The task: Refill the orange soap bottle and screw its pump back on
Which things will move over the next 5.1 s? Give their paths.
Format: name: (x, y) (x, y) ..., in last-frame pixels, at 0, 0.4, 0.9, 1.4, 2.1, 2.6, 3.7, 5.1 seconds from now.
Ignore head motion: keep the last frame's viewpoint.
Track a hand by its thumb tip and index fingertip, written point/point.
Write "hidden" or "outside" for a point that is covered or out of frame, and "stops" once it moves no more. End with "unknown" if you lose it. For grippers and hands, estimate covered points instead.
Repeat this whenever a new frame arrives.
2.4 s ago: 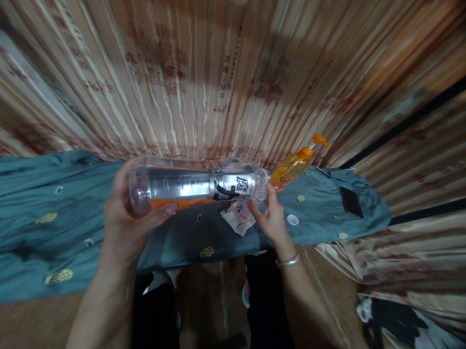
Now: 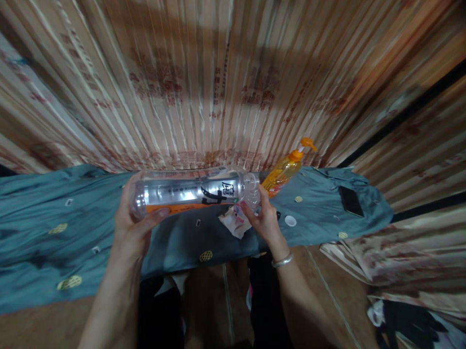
left hand: (171, 208)/(145, 173) (177, 209)/(147, 174) (176, 205)/(152, 182) (178, 205)/(154, 179) (177, 200)/(156, 179) (179, 197)/(150, 175) (175, 197)/(157, 179) (174, 197)/(157, 183)

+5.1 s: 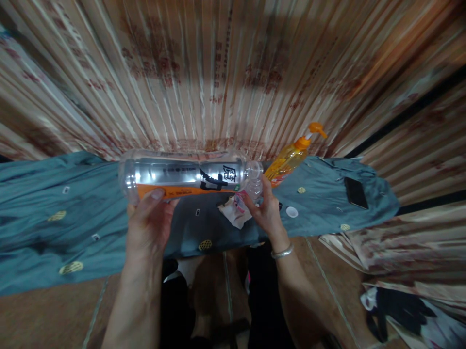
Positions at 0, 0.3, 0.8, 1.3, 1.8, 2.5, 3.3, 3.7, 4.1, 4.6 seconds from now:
left hand: (167, 186)/(149, 171) (169, 186)/(150, 169) (169, 185)/(152, 168) (171, 185)/(154, 167) (171, 185)/(153, 171) (169, 186)/(154, 170) (174, 186)/(154, 163) (171, 187)/(148, 159) (171, 187)/(147, 157) (171, 186)/(146, 155)

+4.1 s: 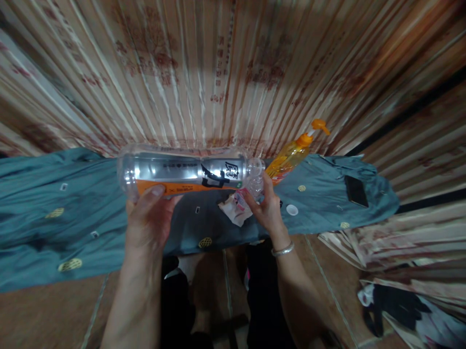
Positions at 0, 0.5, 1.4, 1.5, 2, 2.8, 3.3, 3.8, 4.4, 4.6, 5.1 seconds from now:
left hand: (171, 183)/(145, 152) (171, 183)/(145, 151) (168, 181)/(148, 154) (168, 181)/(148, 154) (169, 181)/(153, 157) (167, 182)/(152, 159) (170, 183)/(145, 150) (169, 182)/(147, 152) (167, 181)/(152, 156) (167, 182)/(154, 166) (169, 180)/(153, 158)

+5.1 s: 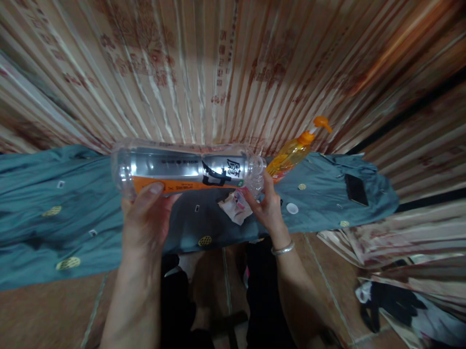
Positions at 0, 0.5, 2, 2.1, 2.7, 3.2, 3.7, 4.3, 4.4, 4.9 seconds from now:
left hand: (168, 178)/(151, 155) (169, 178)/(145, 149) (168, 179)/(149, 151) (168, 180)/(150, 151) (177, 184)/(149, 149) (177, 184)/(150, 152) (174, 183)/(151, 156) (177, 183)/(155, 159) stops

